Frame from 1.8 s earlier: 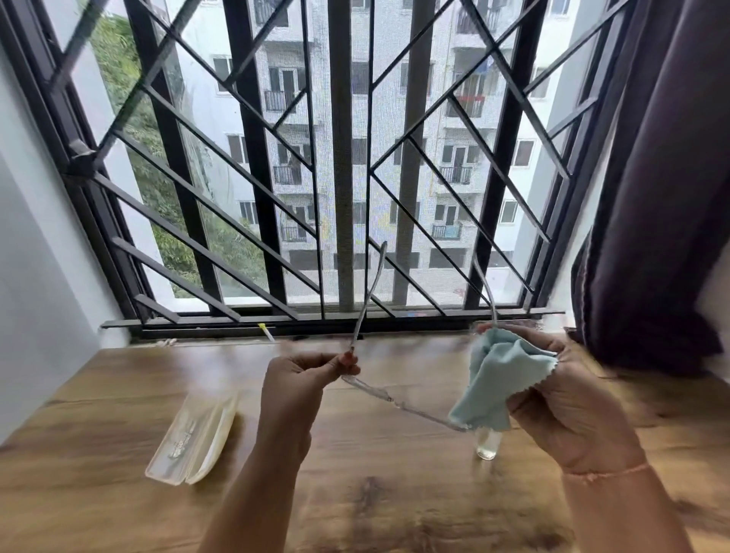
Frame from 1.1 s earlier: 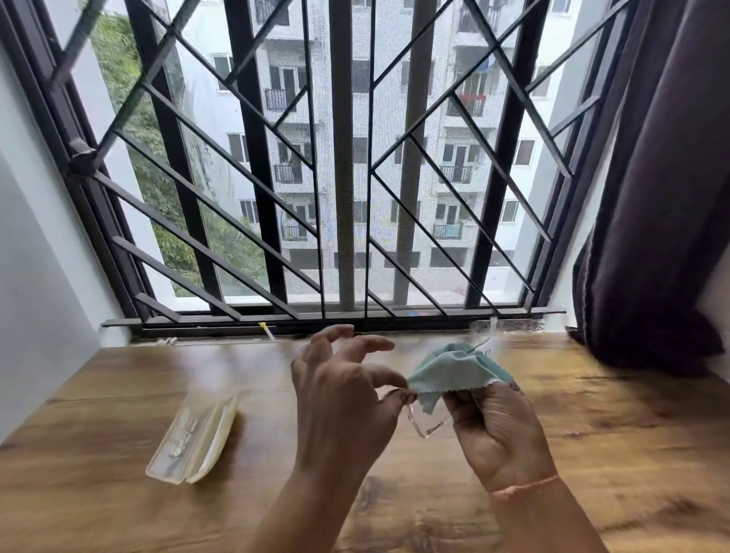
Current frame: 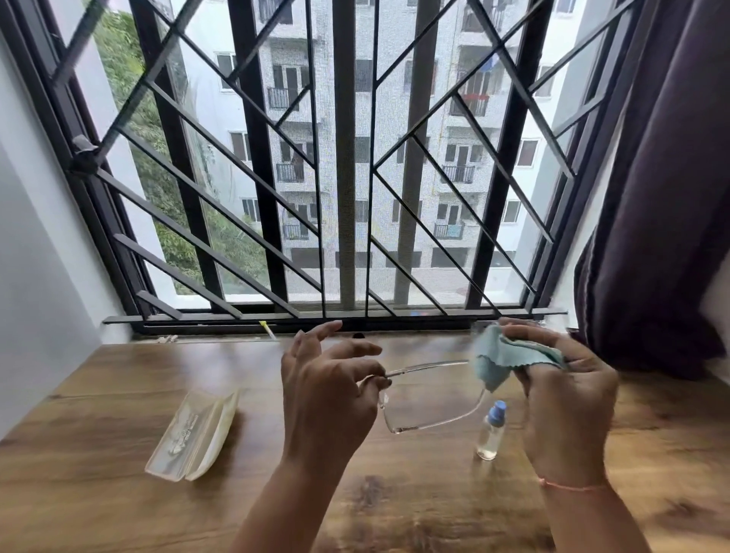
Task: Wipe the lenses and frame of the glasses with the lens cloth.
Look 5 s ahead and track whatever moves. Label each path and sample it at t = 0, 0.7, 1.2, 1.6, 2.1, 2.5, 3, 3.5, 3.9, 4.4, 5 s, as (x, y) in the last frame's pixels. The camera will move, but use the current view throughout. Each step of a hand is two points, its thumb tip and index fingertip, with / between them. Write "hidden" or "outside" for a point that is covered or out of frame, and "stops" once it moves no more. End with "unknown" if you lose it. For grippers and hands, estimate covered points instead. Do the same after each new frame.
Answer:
clear-framed glasses: (416, 397) (386, 384) (399, 373) (388, 370) (397, 372) (403, 381) (392, 375) (389, 371) (379, 386) (374, 401) (359, 403)
light blue lens cloth: (508, 355) (474, 359) (453, 363) (426, 369) (450, 356) (467, 353) (470, 352) (410, 366) (476, 360) (528, 349) (505, 481)
left hand: (388, 379)/(390, 375) (377, 359)/(383, 363) (359, 352)/(367, 355) (366, 358)/(378, 361) (369, 346)/(374, 349) (369, 345)/(376, 346) (355, 342)/(363, 342) (372, 348)/(384, 350) (341, 344)/(351, 338) (323, 357)/(322, 344) (306, 393)/(304, 386)
right hand: (499, 355)/(496, 329) (404, 367)/(384, 357) (463, 352)/(456, 346) (435, 364)/(426, 320) (445, 351)/(456, 301) (470, 350)/(481, 296) (466, 343)/(479, 291) (407, 354)/(414, 308) (462, 346)/(477, 298) (528, 336)/(534, 314) (509, 471)/(515, 475)

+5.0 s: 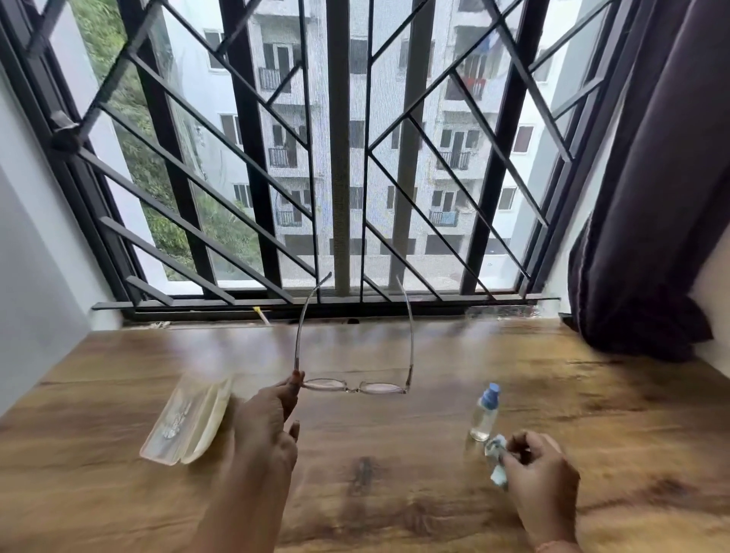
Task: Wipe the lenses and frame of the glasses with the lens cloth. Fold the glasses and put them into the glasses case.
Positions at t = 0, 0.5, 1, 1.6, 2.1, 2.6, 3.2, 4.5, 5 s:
clear-framed glasses: (354, 387) (348, 398) (347, 404) (346, 429) (363, 413) (366, 399) (373, 393) (358, 353) (356, 359)
left hand: (301, 377)/(299, 371) (299, 386)/(293, 384) (301, 395)/(294, 391) (307, 410)/(298, 412) (310, 400)/(314, 399) (314, 388)/(318, 376) (323, 389)/(322, 373) (315, 341)/(316, 324) (306, 354)/(304, 344)
right hand: (501, 452)/(508, 455) (493, 487)/(481, 481) (417, 408)/(413, 376) (389, 401)/(401, 376) (396, 394)/(402, 378) (402, 393)/(401, 374) (411, 381)/(406, 371) (451, 316)/(478, 289) (416, 359)/(406, 342)

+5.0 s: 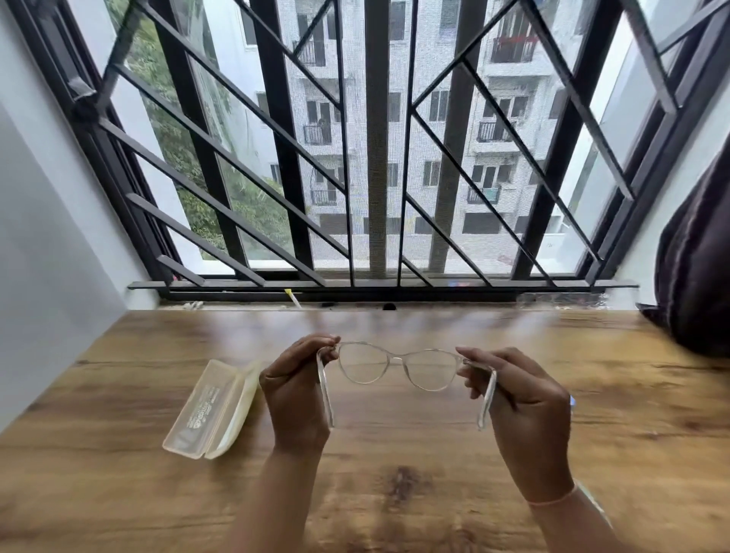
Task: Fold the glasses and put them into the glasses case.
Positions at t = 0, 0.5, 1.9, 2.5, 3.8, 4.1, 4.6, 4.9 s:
clear-framed glasses: (397, 361) (413, 365) (406, 374) (406, 377) (412, 381) (409, 380) (418, 375) (425, 372)
left hand: (336, 351)/(333, 342) (353, 353)/(345, 341) (340, 364)/(340, 350) (341, 365)/(341, 349) (370, 361)/(375, 353) (371, 359)/(373, 352) (401, 373)/(400, 358) (400, 355)/(401, 354)
right hand: (472, 365)/(460, 344) (484, 351)/(471, 353) (481, 361)/(465, 345) (468, 367)/(457, 355) (475, 377)/(465, 369) (463, 376)/(457, 369) (465, 368)/(459, 362) (466, 368)/(461, 359)

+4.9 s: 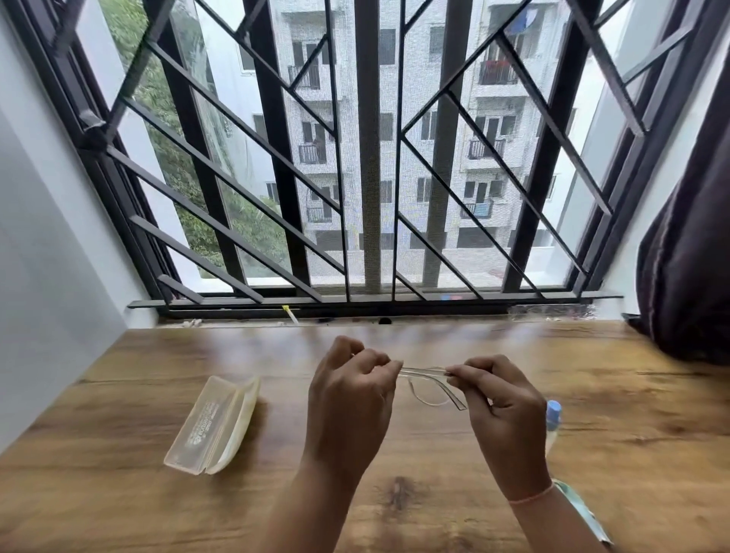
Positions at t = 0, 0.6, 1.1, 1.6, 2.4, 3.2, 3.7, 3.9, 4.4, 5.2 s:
clear-framed glasses: (417, 381) (385, 360) (362, 387) (379, 398) (391, 407) (388, 413) (298, 405) (257, 400) (236, 406) (256, 417)
translucent plastic glasses case: (213, 425) (213, 425) (213, 425) (213, 425) (213, 425) (213, 425) (213, 425) (213, 425) (213, 425) (234, 420)
left hand: (394, 365)/(395, 364) (368, 363)/(364, 356) (372, 392)/(369, 386) (389, 402)/(386, 396) (337, 407)/(343, 396) (337, 417)/(338, 405) (246, 436)/(235, 426) (213, 449)/(202, 440) (228, 461)/(200, 451) (268, 471)/(233, 454)
right hand: (456, 377)/(451, 368) (460, 378)/(455, 351) (413, 409)/(413, 384) (431, 407)/(425, 388) (442, 410)/(437, 388) (435, 411)/(430, 391) (340, 379)/(330, 363) (292, 370)/(282, 352) (262, 368)/(246, 361) (276, 382)/(266, 376)

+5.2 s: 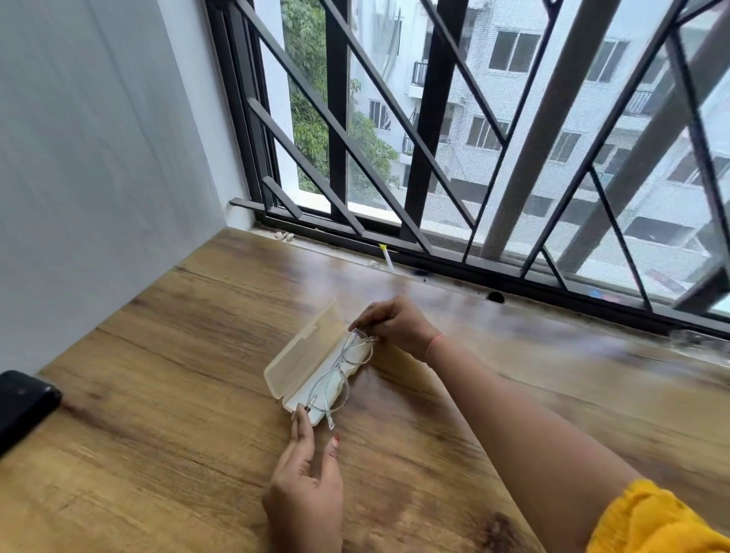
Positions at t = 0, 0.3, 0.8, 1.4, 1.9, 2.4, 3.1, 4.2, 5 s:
clear-framed glasses: (340, 369) (333, 372) (333, 367) (333, 369) (334, 365) (333, 363) (333, 362) (333, 360) (392, 378)
translucent plastic glasses case: (317, 365) (315, 364) (321, 357) (324, 357) (325, 353) (325, 350) (325, 349) (326, 349) (394, 368)
left hand: (345, 439)/(312, 407) (339, 437)/(303, 398) (330, 429)/(296, 389) (296, 407)/(296, 406) (299, 390)/(297, 401) (301, 391)/(298, 399) (300, 390)/(303, 397) (334, 401)/(289, 358) (364, 416)/(337, 343)
right hand: (367, 335)/(357, 325) (365, 338)/(357, 326) (370, 336)/(367, 326) (376, 347)/(371, 333) (376, 341)/(369, 329) (375, 336)/(369, 328) (373, 351)/(367, 325) (378, 348)/(372, 327) (444, 387)/(441, 359)

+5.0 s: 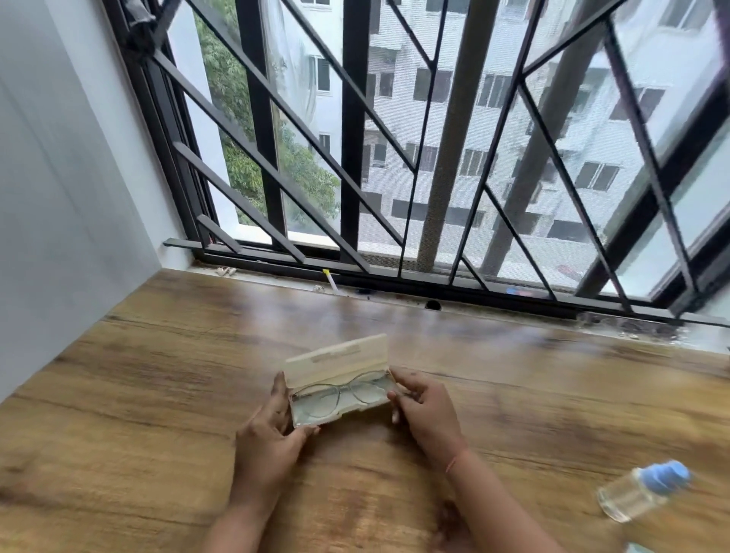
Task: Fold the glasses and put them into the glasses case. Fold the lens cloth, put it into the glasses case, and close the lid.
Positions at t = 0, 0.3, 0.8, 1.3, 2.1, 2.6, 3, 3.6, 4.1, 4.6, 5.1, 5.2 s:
clear-framed glasses: (341, 393) (420, 428) (440, 450) (438, 447) (440, 429) (440, 429) (440, 429) (440, 429) (440, 429) hidden hidden hidden
light blue lens cloth: (639, 548) (639, 548) (639, 548) (639, 548) (639, 548) outside outside (505, 505) (492, 414) (476, 411) (474, 441) (489, 441)
translucent plastic glasses case: (339, 382) (438, 424) (475, 462) (466, 461) (464, 444) stops
left hand: (318, 435)/(284, 368) (384, 459)/(369, 384) (391, 473)/(391, 395) (395, 473)/(379, 392) (391, 465)/(378, 397) (390, 466)/(377, 397) (387, 439)/(354, 385) (479, 489)/(490, 506) (476, 352)/(482, 374) (521, 326)/(491, 369) (496, 328)/(490, 353) (520, 381)/(499, 367)
right hand: (390, 394)/(385, 368) (470, 454)/(468, 424) (483, 474)/(487, 452) (482, 475)/(484, 440) (525, 505)/(535, 462) outside/(630, 535) outside/(618, 529) (540, 518)/(539, 508) (535, 434)/(517, 411) (525, 444)/(509, 419) (537, 451)/(507, 429) (547, 437)/(513, 413)

